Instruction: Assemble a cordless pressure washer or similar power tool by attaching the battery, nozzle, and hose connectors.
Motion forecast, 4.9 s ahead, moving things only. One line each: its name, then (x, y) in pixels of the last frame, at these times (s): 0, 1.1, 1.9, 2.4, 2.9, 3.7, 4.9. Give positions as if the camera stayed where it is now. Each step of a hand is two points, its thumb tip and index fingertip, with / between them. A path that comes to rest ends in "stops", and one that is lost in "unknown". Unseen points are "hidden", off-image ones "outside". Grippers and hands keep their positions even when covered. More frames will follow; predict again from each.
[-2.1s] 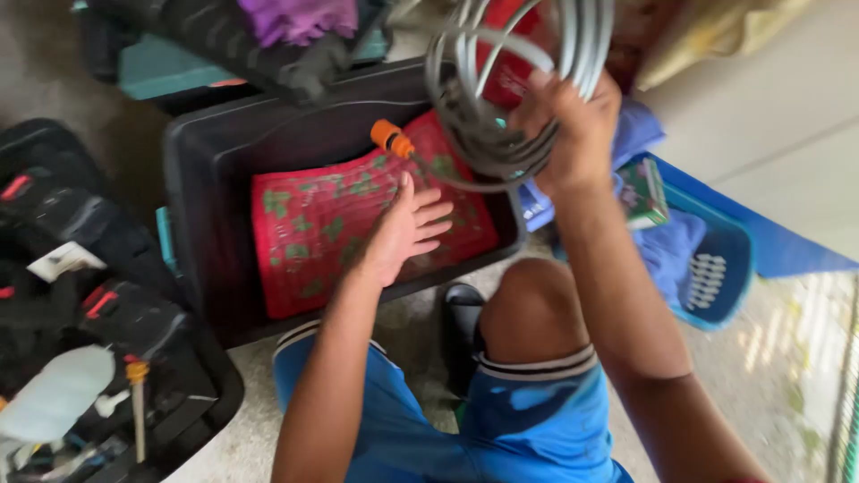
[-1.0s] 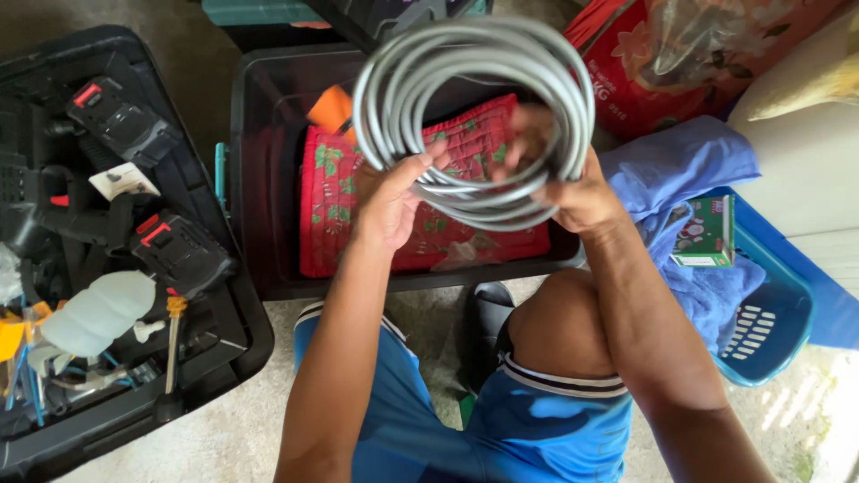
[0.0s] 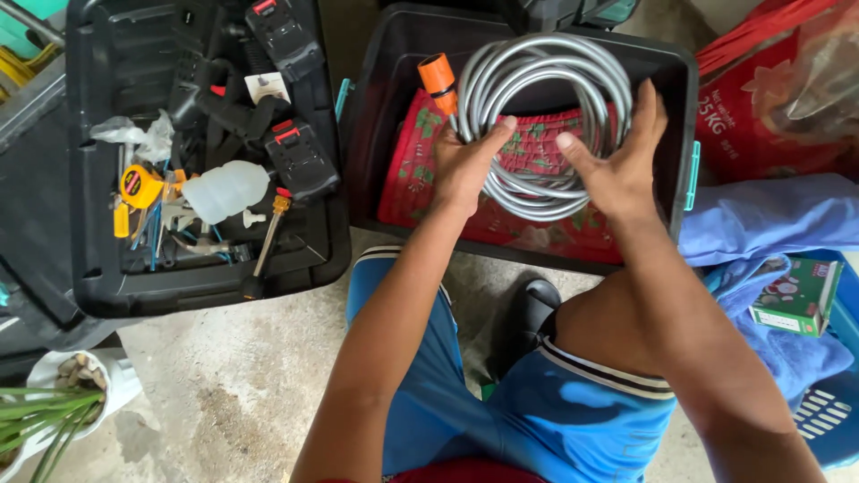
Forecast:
coiled grey hose with orange connector: (540, 123) (565, 128) (557, 128) (563, 127) (568, 138) (575, 146) (547, 98)
black pressure washer gun: (204, 91) (204, 91) (215, 104) (211, 83) (204, 41) (442, 119) (516, 150)
left hand: (510, 121)/(499, 119) (532, 148)/(511, 113) (220, 68)/(190, 72) unknown
right hand: (561, 136)/(655, 75) (532, 171)/(534, 144) (542, 173)/(545, 161) (548, 174)/(549, 165) (548, 180)/(556, 161) (557, 191)/(567, 148) (596, 150)/(591, 125)

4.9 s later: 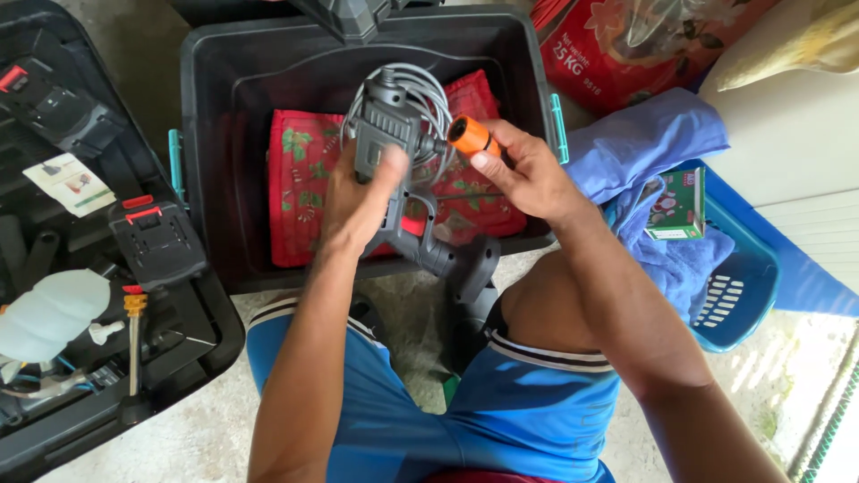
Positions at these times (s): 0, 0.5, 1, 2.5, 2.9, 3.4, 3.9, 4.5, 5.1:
black pressure washer gun: (392, 181) (390, 190) (393, 197) (350, 183) (342, 173) (351, 99) (238, 94) (290, 65) (304, 44)
metal spray lance with red nozzle tip: (134, 352) (134, 352) (134, 352) (134, 352) (134, 352) (134, 352) (134, 352) (143, 365) (200, 101)
left hand: (398, 150)/(392, 140) (382, 144)/(387, 136) (404, 160)/(400, 143) (326, 107)/(332, 120) (296, 100)/(319, 106) (281, 208)/(344, 111) (308, 104)/(337, 128) (362, 101)/(369, 102) (356, 116)/(357, 107)
right hand: (475, 158)/(462, 132) (464, 184)/(460, 152) (455, 203)/(462, 167) (499, 146)/(499, 116) (455, 201)/(454, 137) (454, 180)/(441, 148) (310, 250)/(306, 229) (135, 348)/(143, 346) (252, 162)/(242, 166)

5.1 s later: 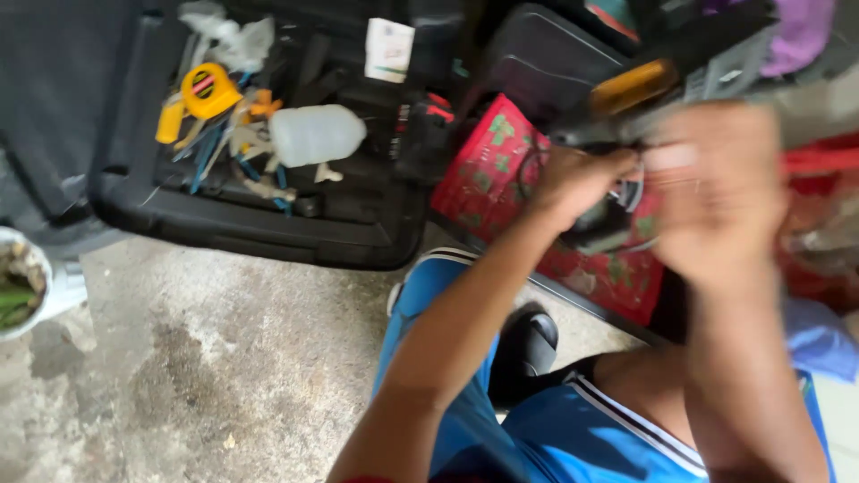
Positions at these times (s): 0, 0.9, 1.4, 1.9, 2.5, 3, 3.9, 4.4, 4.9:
black pressure washer gun: (678, 87) (619, 184) (604, 191) (608, 194) (617, 195) (616, 194) (616, 192) (616, 192) (632, 207)
metal spray lance with red nozzle tip: (644, 87) (801, 245) (793, 249) (772, 257) (765, 258) (767, 257) (767, 259) (755, 254) (753, 258)
left hand: (633, 156)/(633, 149) (592, 210)/(601, 187) (574, 216)/(584, 192) (580, 221)/(589, 200) (589, 219)/(595, 203) (586, 220)/(589, 209) stops
right hand: (658, 154)/(651, 152) (805, 255)/(811, 241) (795, 257)/(801, 241) (758, 265)/(770, 251) (754, 261)/(768, 253) (753, 259)/(772, 242) (747, 259)/(762, 247) (740, 252)/(745, 247) (737, 259)/(738, 253)

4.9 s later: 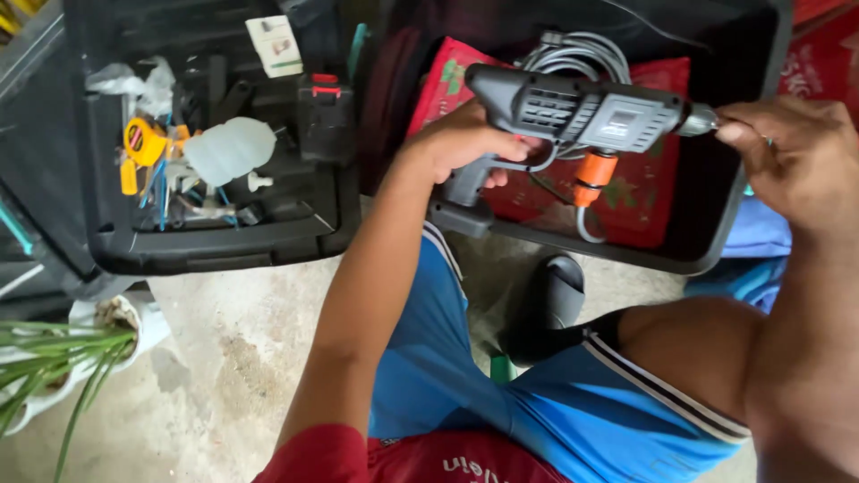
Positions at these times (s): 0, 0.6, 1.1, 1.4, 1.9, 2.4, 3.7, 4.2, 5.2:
black pressure washer gun: (570, 114) (537, 106) (540, 105) (543, 99) (549, 108) (547, 95) (581, 84) (575, 84) (575, 69)
metal spray lance with red nozzle tip: (745, 125) (747, 118) (769, 120) (778, 102) (737, 117) (757, 82) (784, 56) (759, 62) (700, 37)
left hand: (519, 154)/(531, 131) (507, 150)/(517, 129) (508, 153)/(518, 123) (509, 151)/(520, 117) (515, 155)/(528, 124) (515, 152)/(526, 127) (541, 143)/(558, 130) (535, 138)/(549, 125) (433, 132)/(437, 92)
right hand: (720, 134)/(722, 125) (696, 125)/(709, 105) (681, 134)/(700, 94) (678, 127)/(709, 71) (666, 127)/(690, 108) (656, 103)/(687, 60) (676, 95)/(713, 52) (674, 97)/(720, 64) (391, 127)/(405, 61)

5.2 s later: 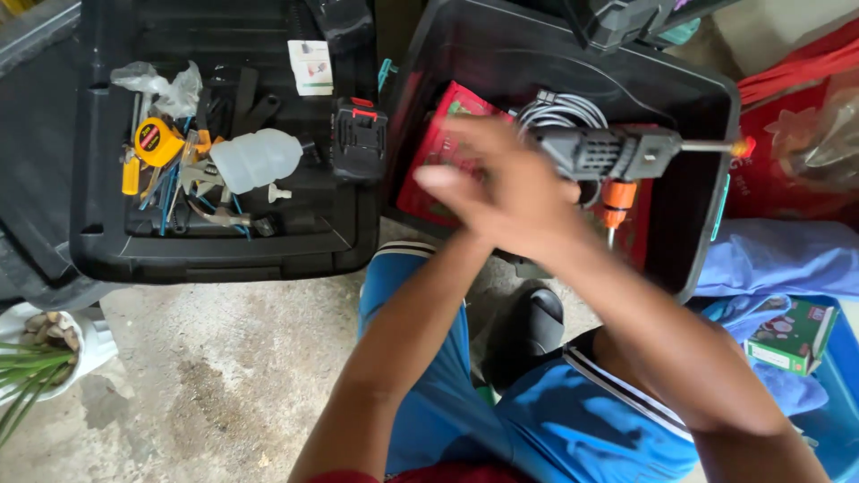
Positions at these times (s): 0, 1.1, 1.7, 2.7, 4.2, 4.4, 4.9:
black pressure washer gun: (600, 153) (599, 151) (601, 125) (649, 123) (582, 128) stops
metal spray lance with red nozzle tip: (705, 146) (676, 132) (672, 86) (701, 79) hidden hidden hidden
black 48V battery with red latch: (342, 19) (342, 19) (342, 19) outside (629, 296) stops
black 48V battery with red latch: (358, 138) (369, 104) (363, 151) stops
left hand: (467, 187)/(475, 152) (598, 193)/(605, 188) (487, 227)/(502, 220) (599, 173)/(603, 169) (593, 177)/(593, 162) stops
right hand: (438, 178)/(456, 123) (352, 122)/(396, 88) (335, 65)/(400, 8) outside (663, 286)/(636, 255) stops

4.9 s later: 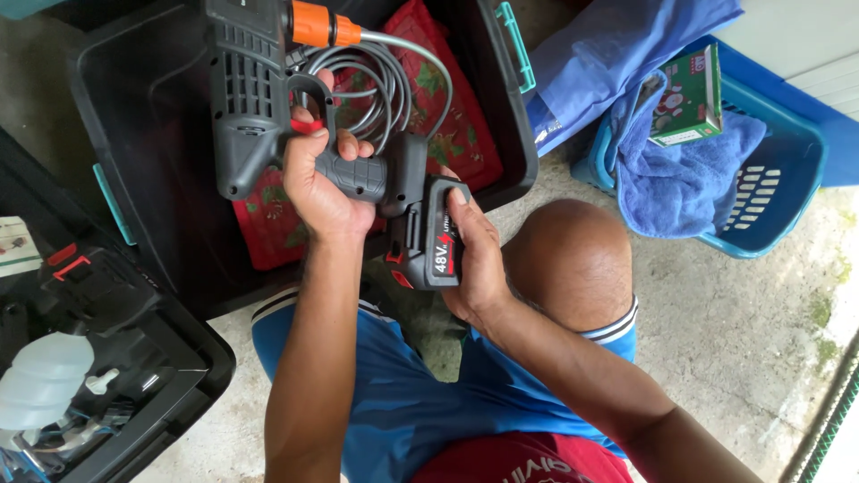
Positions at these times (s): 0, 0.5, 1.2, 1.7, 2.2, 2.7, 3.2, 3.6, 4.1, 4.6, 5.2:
black pressure washer gun: (258, 97) (275, 101) (295, 96) (314, 88) (367, 80) (360, 75) (334, 81) (342, 83) (350, 78) (351, 56) (261, 65)
black 48V battery with red latch: (427, 235) (439, 194) (440, 201) (446, 207) (458, 220) (470, 207) (466, 283) (488, 237) (476, 199) (481, 295) (40, 229)
left hand: (318, 137)/(309, 113) (356, 141)/(330, 105) (369, 128)/(356, 108) (381, 116)/(367, 102) (426, 101)/(413, 106) (420, 107)/(406, 99) (397, 112)/(384, 98) (406, 118)/(394, 111) (422, 115)/(404, 105) (405, 77)/(404, 85) (353, 124)/(343, 118)
right hand: (459, 192)/(436, 166) (466, 146)/(427, 150) (470, 177)/(448, 161) (467, 214)/(469, 165) (493, 193)/(441, 190) (505, 224)/(466, 181) (493, 285)/(446, 266) (476, 283)/(500, 208) (467, 229)/(492, 156) (441, 326)/(471, 226) (89, 186)/(101, 122)

